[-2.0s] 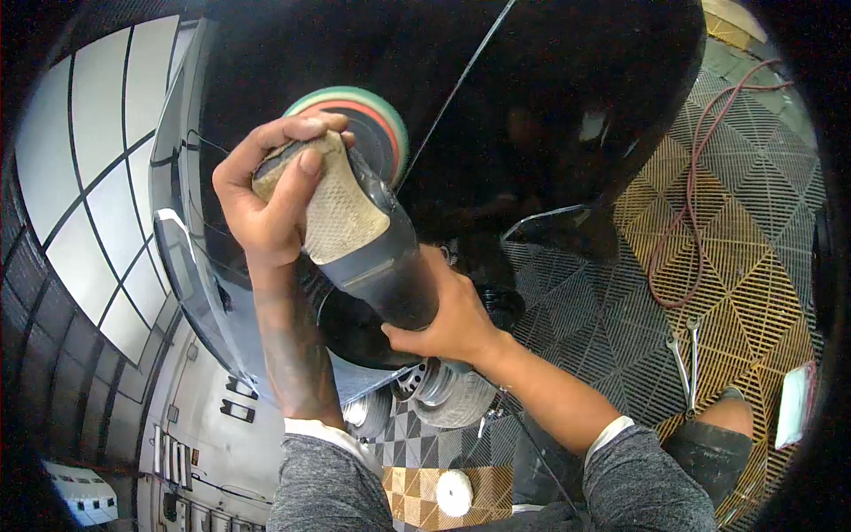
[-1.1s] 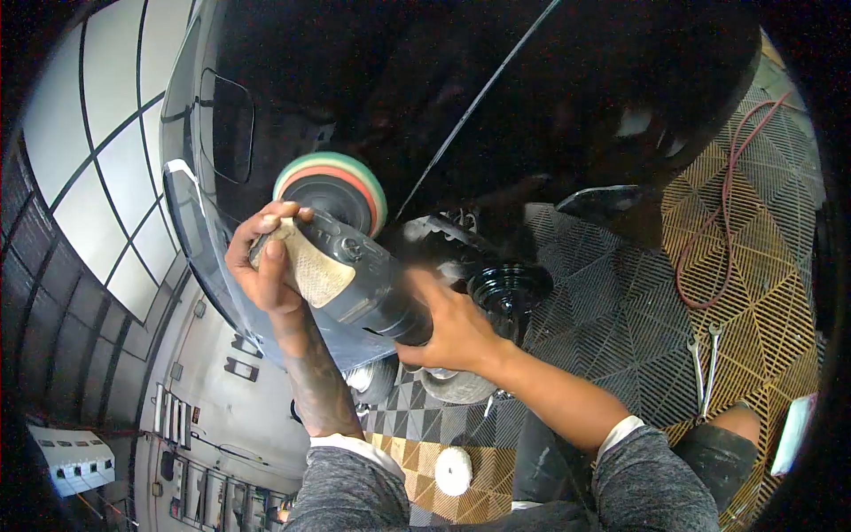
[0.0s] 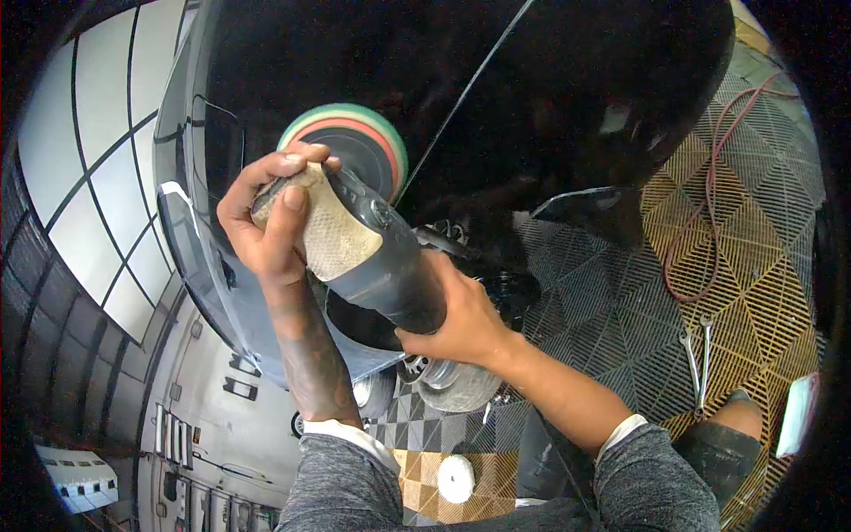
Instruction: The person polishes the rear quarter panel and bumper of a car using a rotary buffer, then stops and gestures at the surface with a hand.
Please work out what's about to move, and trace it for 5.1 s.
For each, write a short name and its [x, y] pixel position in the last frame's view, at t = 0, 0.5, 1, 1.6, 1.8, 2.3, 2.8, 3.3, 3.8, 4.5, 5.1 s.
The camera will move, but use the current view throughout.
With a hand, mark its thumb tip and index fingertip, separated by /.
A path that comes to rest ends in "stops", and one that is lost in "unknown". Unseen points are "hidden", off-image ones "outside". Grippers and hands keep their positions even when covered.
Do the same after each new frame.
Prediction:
dark gray rotary buffer with green pad: [362, 253] [369, 223] [389, 211] [396, 191] [373, 222] [352, 268] [347, 273] [391, 215] [339, 315] [400, 267] [381, 294]
left hand: [296, 192]/[296, 156] [296, 137]/[307, 100] [327, 92]/[334, 61] [323, 57]/[337, 29] [291, 124]/[307, 87] [262, 224]/[265, 191] [253, 205]/[266, 170] [279, 69]/[306, 59] [253, 266]/[263, 245] [254, 245]/[260, 224] [265, 265]/[262, 257]
right hand: [403, 331]/[420, 251] [409, 325]/[429, 238] [419, 311]/[442, 226] [427, 304]/[451, 212] [419, 322]/[437, 230] [407, 345]/[417, 264] [391, 357]/[406, 237] [427, 310]/[438, 211] [409, 379]/[407, 280] [547, 373]/[556, 342] [515, 381]/[518, 351]

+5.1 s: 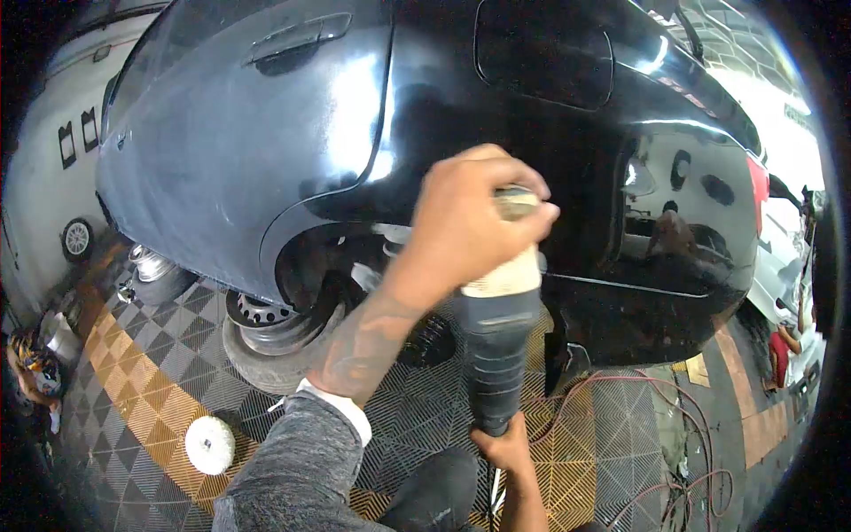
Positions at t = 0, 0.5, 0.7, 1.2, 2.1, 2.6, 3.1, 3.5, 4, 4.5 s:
dark gray rotary buffer with green pad: [501, 314] [364, 296] [386, 287] [413, 282] [644, 317] [504, 303] [466, 302] [629, 330] [670, 318] [609, 306]
left hand: [544, 214]/[531, 193] [313, 189]/[310, 186] [347, 171]/[342, 169] [372, 158]/[365, 155] [707, 244]/[698, 233] [519, 184]/[505, 170] [460, 173]/[448, 168] [687, 241]/[674, 227] [726, 251]/[714, 231] [638, 197]/[624, 186]
right hand: [470, 434]/[479, 412] [434, 415]/[442, 373] [446, 417]/[454, 376] [469, 412]/[477, 368] [584, 433]/[591, 422] [509, 425]/[514, 392] [487, 423]/[490, 384] [581, 443]/[583, 426] [620, 426]/[619, 411] [597, 418]/[593, 382]

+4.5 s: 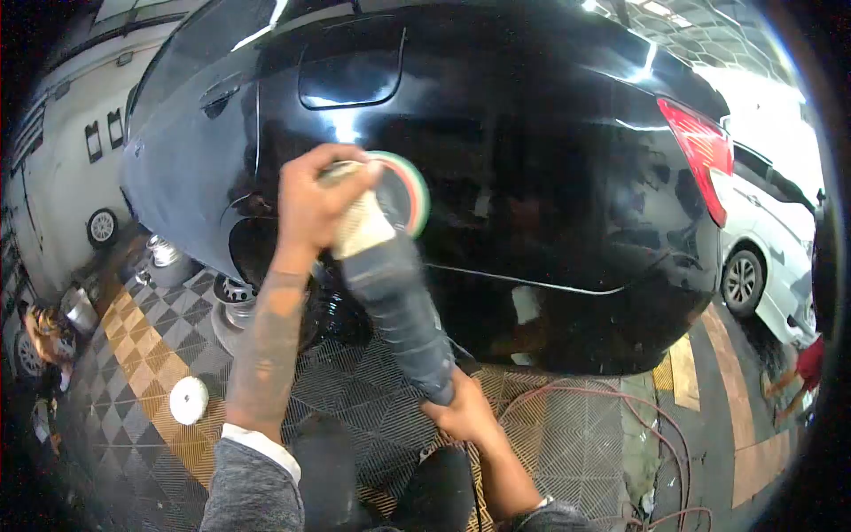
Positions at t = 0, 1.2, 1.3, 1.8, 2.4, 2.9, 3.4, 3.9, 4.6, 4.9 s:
dark gray rotary buffer with green pad: [388, 279] [319, 267] [308, 262] [429, 302] [452, 293] [367, 273] [507, 313] [393, 278] [376, 277] [411, 282]
left hand: [372, 171]/[367, 165] [300, 171]/[300, 166] [284, 171]/[285, 168] [439, 181]/[446, 173] [480, 187]/[477, 171] [382, 159]/[355, 158] [563, 240]/[566, 213] [413, 171]/[404, 159] [389, 168]/[381, 164] [447, 176]/[434, 168]
right hand: [425, 404]/[433, 368] [358, 386]/[372, 355] [347, 379]/[362, 350] [416, 422]/[429, 396] [424, 411]/[435, 396] [379, 395]/[393, 358] [454, 429]/[464, 411] [394, 400]/[406, 375] [386, 404]/[399, 378] [402, 412]/[415, 383]

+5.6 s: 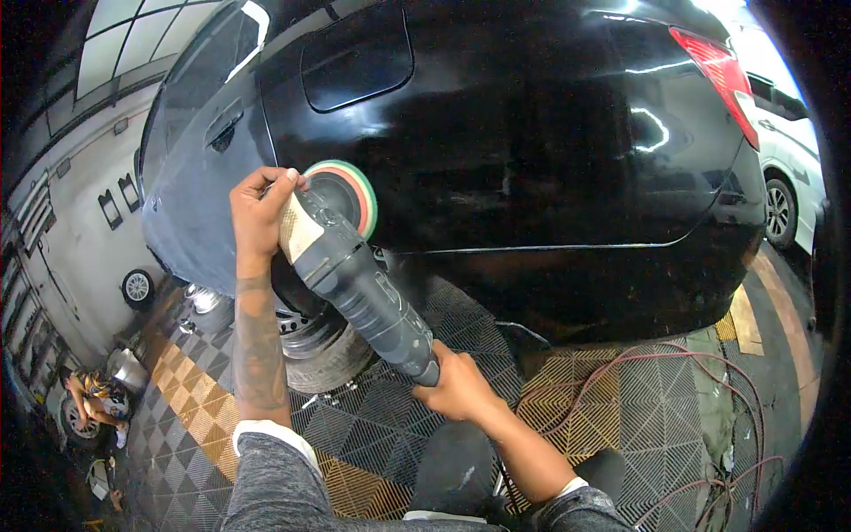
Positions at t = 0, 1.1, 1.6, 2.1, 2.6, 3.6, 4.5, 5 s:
dark gray rotary buffer with green pad: [348, 274] [354, 280] [423, 289] [580, 300] [407, 280] [556, 288] [410, 265] [574, 281]
left hand: [293, 173]/[296, 179] [304, 180]/[307, 187] [401, 170]/[396, 178] [623, 176]/[599, 170] [378, 163]/[373, 169] [588, 158]/[566, 151] [379, 132]/[375, 143] [614, 142]/[588, 134]
right hand: [417, 390]/[426, 353] [418, 399]/[425, 362] [461, 424]/[469, 382] [547, 432]/[549, 408] [460, 407]/[467, 374] [532, 424]/[537, 407] [444, 406]/[492, 339] [543, 431]/[573, 377]

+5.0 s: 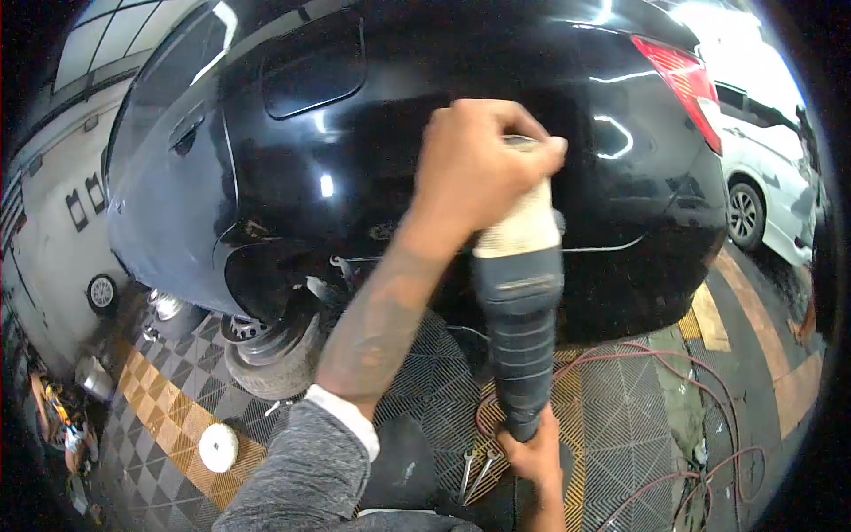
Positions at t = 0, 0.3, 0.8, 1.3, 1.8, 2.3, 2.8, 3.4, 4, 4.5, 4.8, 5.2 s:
dark gray rotary buffer with green pad: [520, 285] [517, 277] [342, 264] [407, 237] [434, 242] [334, 276] [436, 297] [538, 286] [340, 280] [374, 278] [431, 270] [472, 259]
left hand: [558, 148]/[532, 140] [557, 151]/[528, 136] [313, 140]/[308, 147] [402, 93]/[389, 101] [447, 96]/[428, 99] [298, 152]/[295, 160] [415, 146]/[414, 152] [580, 172]/[569, 154] [319, 170]/[303, 175] [359, 172]/[342, 168] [441, 147]/[415, 144] [500, 135]/[474, 132]
right hand: [498, 432]/[526, 379] [494, 424]/[510, 391] [410, 406]/[435, 327] [452, 403]/[487, 319] [457, 410]/[490, 332] [403, 415]/[419, 337] [459, 436]/[471, 386] [502, 430]/[513, 411] [402, 415]/[416, 344] [426, 419]/[442, 345] [461, 424]/[484, 347] [492, 414]/[497, 367]

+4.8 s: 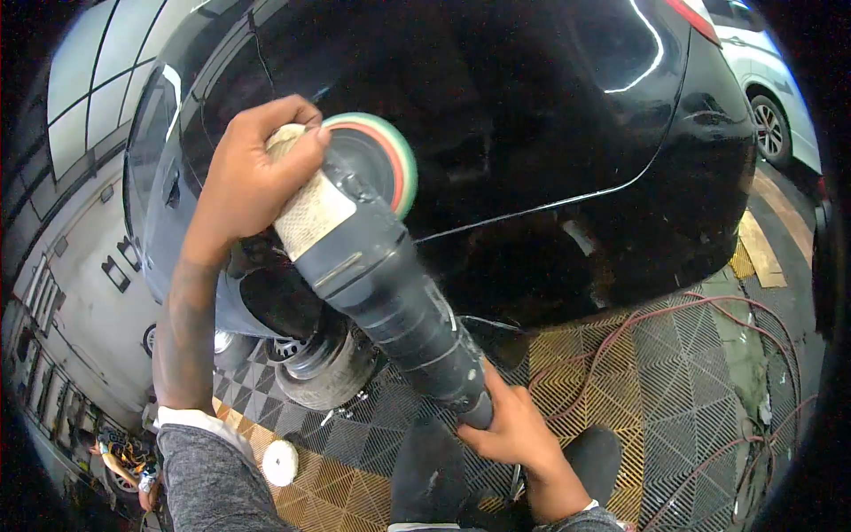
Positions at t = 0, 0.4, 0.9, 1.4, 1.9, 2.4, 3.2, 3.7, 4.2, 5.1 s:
dark gray rotary buffer with green pad: [368, 269] [411, 247] [309, 291] [333, 288] [335, 284] [287, 302] [293, 303] [364, 279] [272, 273] [319, 283]
left hand: [324, 137]/[309, 142] [376, 96]/[360, 104] [245, 207]/[240, 210] [270, 196]/[264, 198] [277, 191]/[272, 189] [227, 232]/[225, 234] [236, 226]/[235, 228] [316, 163]/[306, 163] [185, 180]/[197, 181] [242, 198]/[253, 182]
right hand: [461, 428]/[477, 339] [495, 415]/[496, 360] [423, 419]/[423, 335] [440, 428]/[444, 344] [437, 425]/[445, 351] [391, 415]/[388, 338] [396, 419]/[393, 343] [446, 429]/[462, 356] [364, 399]/[372, 325] [329, 383]/[380, 285]

